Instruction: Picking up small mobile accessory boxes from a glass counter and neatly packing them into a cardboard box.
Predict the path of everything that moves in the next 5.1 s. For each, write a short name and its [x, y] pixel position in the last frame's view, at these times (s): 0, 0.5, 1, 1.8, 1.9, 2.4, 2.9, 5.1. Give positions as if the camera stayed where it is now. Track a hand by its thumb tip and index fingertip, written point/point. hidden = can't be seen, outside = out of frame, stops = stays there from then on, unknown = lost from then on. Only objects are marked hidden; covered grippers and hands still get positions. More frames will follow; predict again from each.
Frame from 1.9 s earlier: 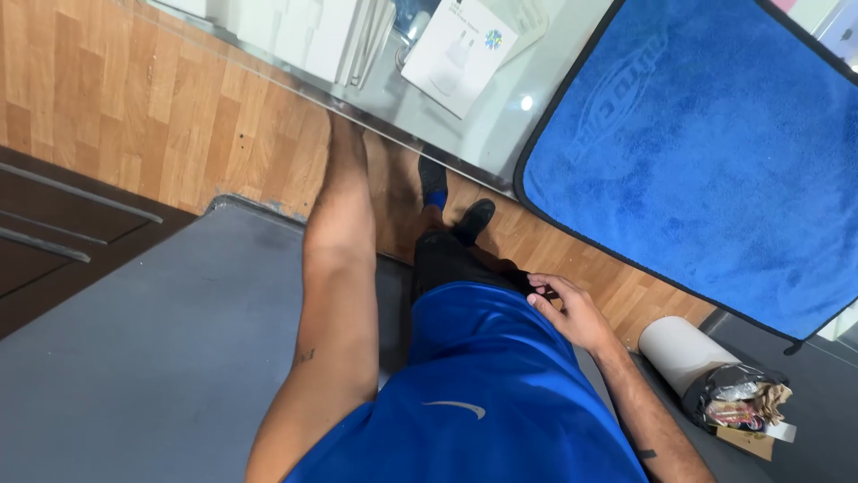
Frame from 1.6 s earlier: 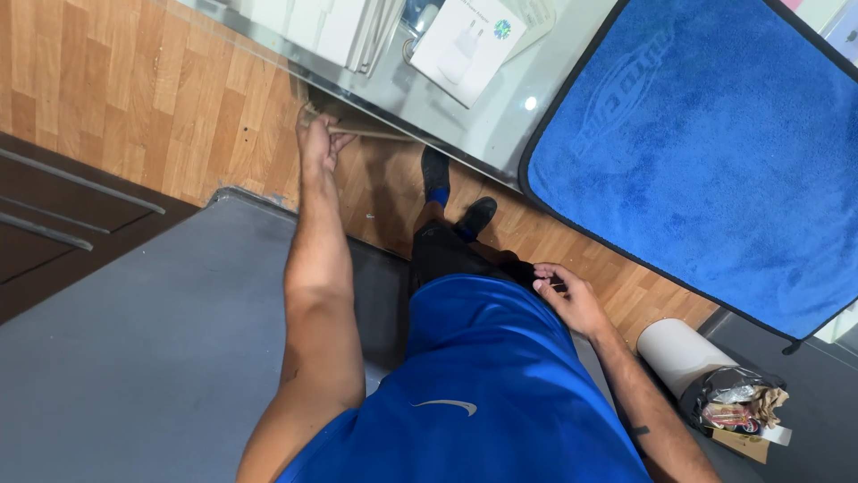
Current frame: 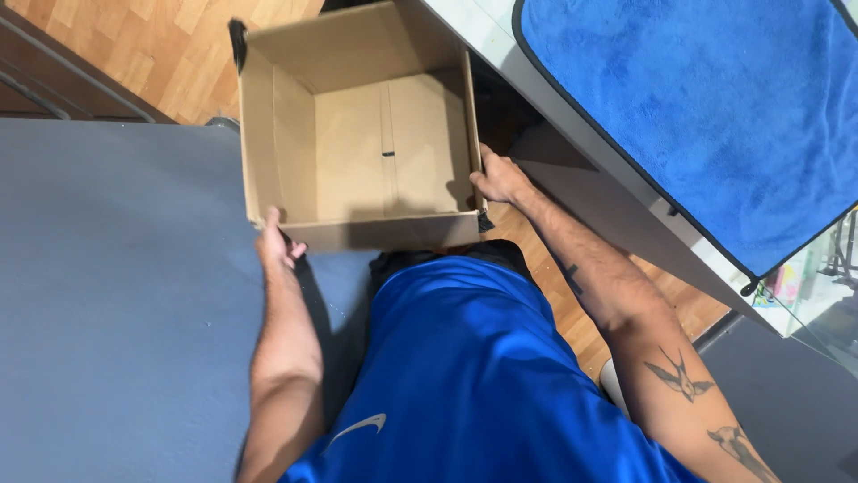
large open cardboard box: [365, 131] [332, 140] [263, 121] [347, 142] [414, 160] [760, 300] [840, 263] outside
left hand: [272, 203]/[274, 220] [328, 261]/[330, 266] [316, 252]/[329, 256] [265, 257]/[275, 241] [273, 263]/[269, 244] [437, 298]/[387, 326] [594, 105]/[513, 146] [661, 13]/[629, 36]
right hand: [468, 174]/[469, 148] [425, 148]/[414, 119] [419, 186]/[384, 137] [629, 362]/[656, 320] [696, 382]/[732, 344] outside outside unknown

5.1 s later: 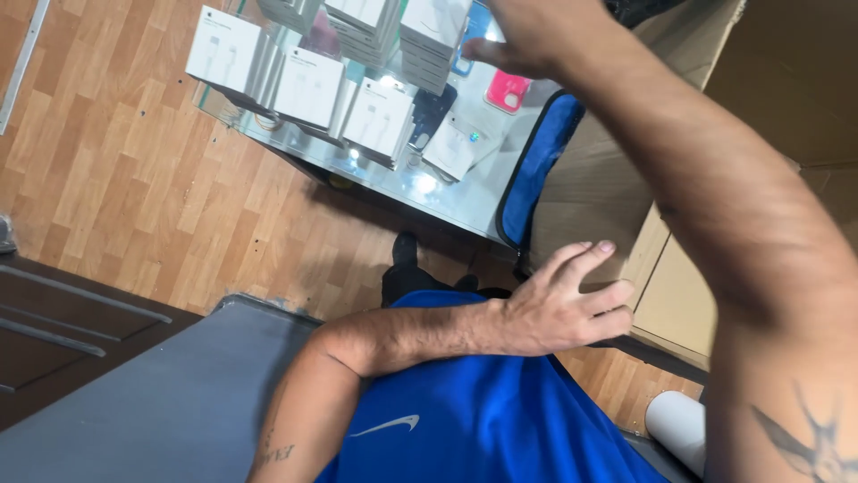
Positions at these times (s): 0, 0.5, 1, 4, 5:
large open cardboard box: [697, 215] [689, 221] [810, 228] [801, 224] [789, 223]
white charger box stack: [434, 21] [617, 69] [799, 116] [689, 99] [689, 99]
white charger box stack: hidden hidden [535, 17] [739, 102] [669, 110]
left hand: [629, 304]/[614, 310] [613, 325]/[619, 305] [656, 340]/[635, 303] [636, 334]/[625, 301] [617, 302]/[609, 303]

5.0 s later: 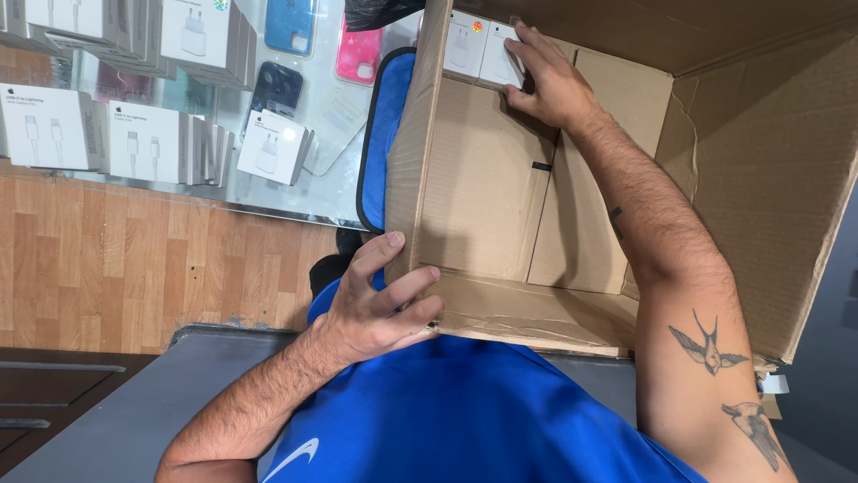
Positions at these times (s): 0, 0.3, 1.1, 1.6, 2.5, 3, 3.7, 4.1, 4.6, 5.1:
large open cardboard box: [590, 174] [585, 177] [578, 187] [582, 186] [616, 169] [554, 168] [543, 138] [601, 175] [648, 171] [642, 176]
white charger box stack: [196, 30] [196, 30] [196, 30] [196, 30] [196, 30] [196, 30] [165, 18] [373, 39] [608, 62] [553, 68]
left hand: [442, 297]/[430, 302] [442, 298]/[430, 303] [445, 345]/[436, 305] [445, 348]/[435, 305] [449, 330]/[434, 300] [445, 345]/[435, 309] [435, 332]/[429, 315] [428, 341]/[419, 316] [458, 398]/[446, 274] [505, 376]/[498, 293]
right hand: [511, 93]/[510, 42] [513, 92]/[512, 31] [496, 104]/[520, 24] [501, 81]/[514, 35] [496, 97]/[515, 24] [246, 10]/outside [199, 66]/outside unknown

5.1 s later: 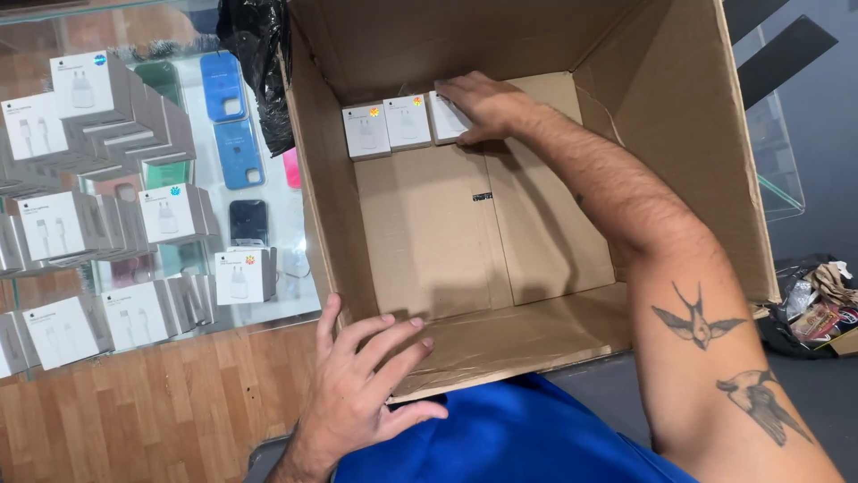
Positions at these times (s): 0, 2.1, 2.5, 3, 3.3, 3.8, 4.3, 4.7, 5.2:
large open cardboard box: [509, 195] [518, 170] [509, 165] [543, 162] [511, 194] stops
white charger box stack: [166, 213] [166, 213] [162, 228] [130, 211] [286, 169] [505, 110] [485, 104] stops
left hand: [454, 416]/[425, 341] [446, 399]/[424, 359] [361, 430]/[366, 397] [414, 409]/[404, 364] [420, 405]/[407, 357] [442, 398]/[412, 379] stops
right hand: [464, 141]/[442, 84] [143, 220]/[104, 199] [178, 251]/[132, 209] [172, 240]/[97, 182] unknown

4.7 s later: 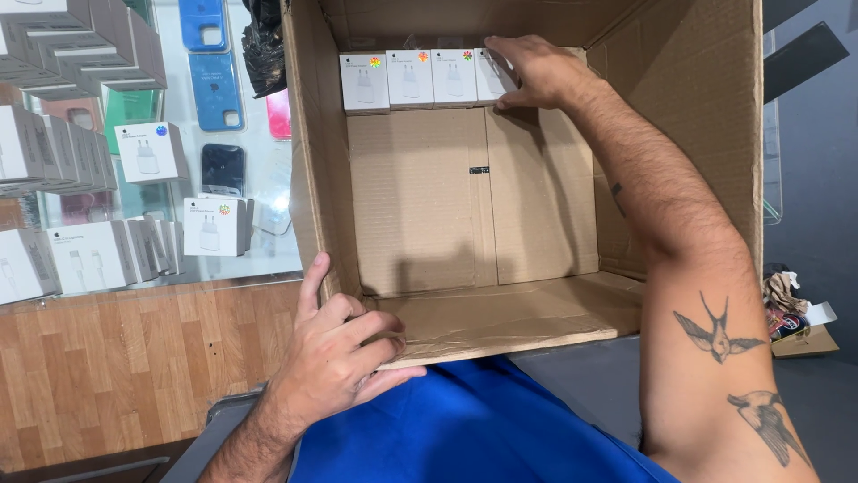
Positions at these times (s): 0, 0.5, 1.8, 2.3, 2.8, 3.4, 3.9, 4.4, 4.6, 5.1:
white charger box stack: [212, 227] [212, 227] [226, 224] [202, 197] [506, 150] [553, 76] [536, 74] [535, 77] [535, 78] [544, 68]
left hand: [429, 372]/[389, 354] [426, 377]/[395, 351] [248, 236]/[212, 210] [243, 225]/[138, 190] [469, 369]/[427, 282] [453, 378]/[452, 306] [454, 375]/[449, 305] [451, 380]/[445, 307] [452, 380]/[444, 307] [433, 388]/[419, 309]

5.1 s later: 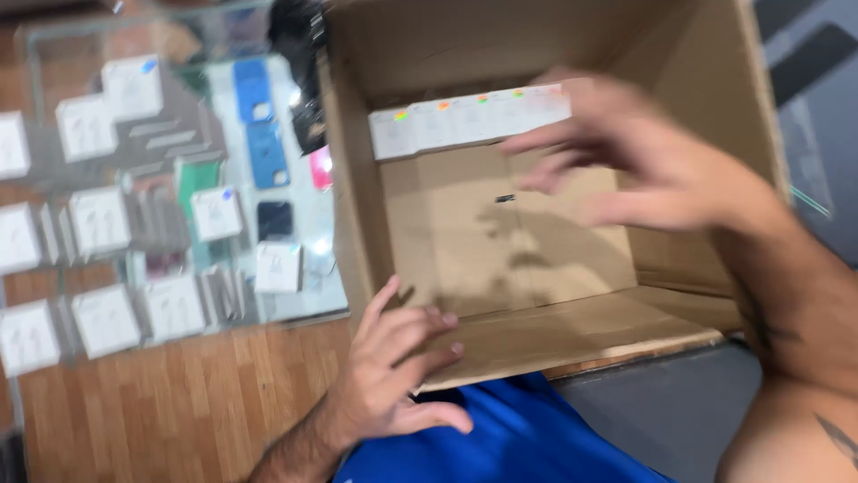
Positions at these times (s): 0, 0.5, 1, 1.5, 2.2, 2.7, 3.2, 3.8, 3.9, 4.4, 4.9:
large open cardboard box: [536, 195] [546, 182] [546, 182] [546, 182] [520, 193] [523, 199] [522, 197] [527, 196] [531, 191] [489, 208] [489, 208]
white charger box stack: [277, 267] [290, 260] [316, 240] [594, 106] [593, 105] [588, 105] [576, 103] stops
left hand: [468, 411]/[449, 338] [305, 272]/[270, 251] [346, 261]/[246, 223] [417, 390]/[383, 209] [475, 387]/[467, 338] [472, 391]/[461, 343] [468, 385]/[458, 336] [469, 387]/[458, 334] [463, 394]/[452, 334] [207, 296]/[179, 294] [211, 305]/[160, 308]

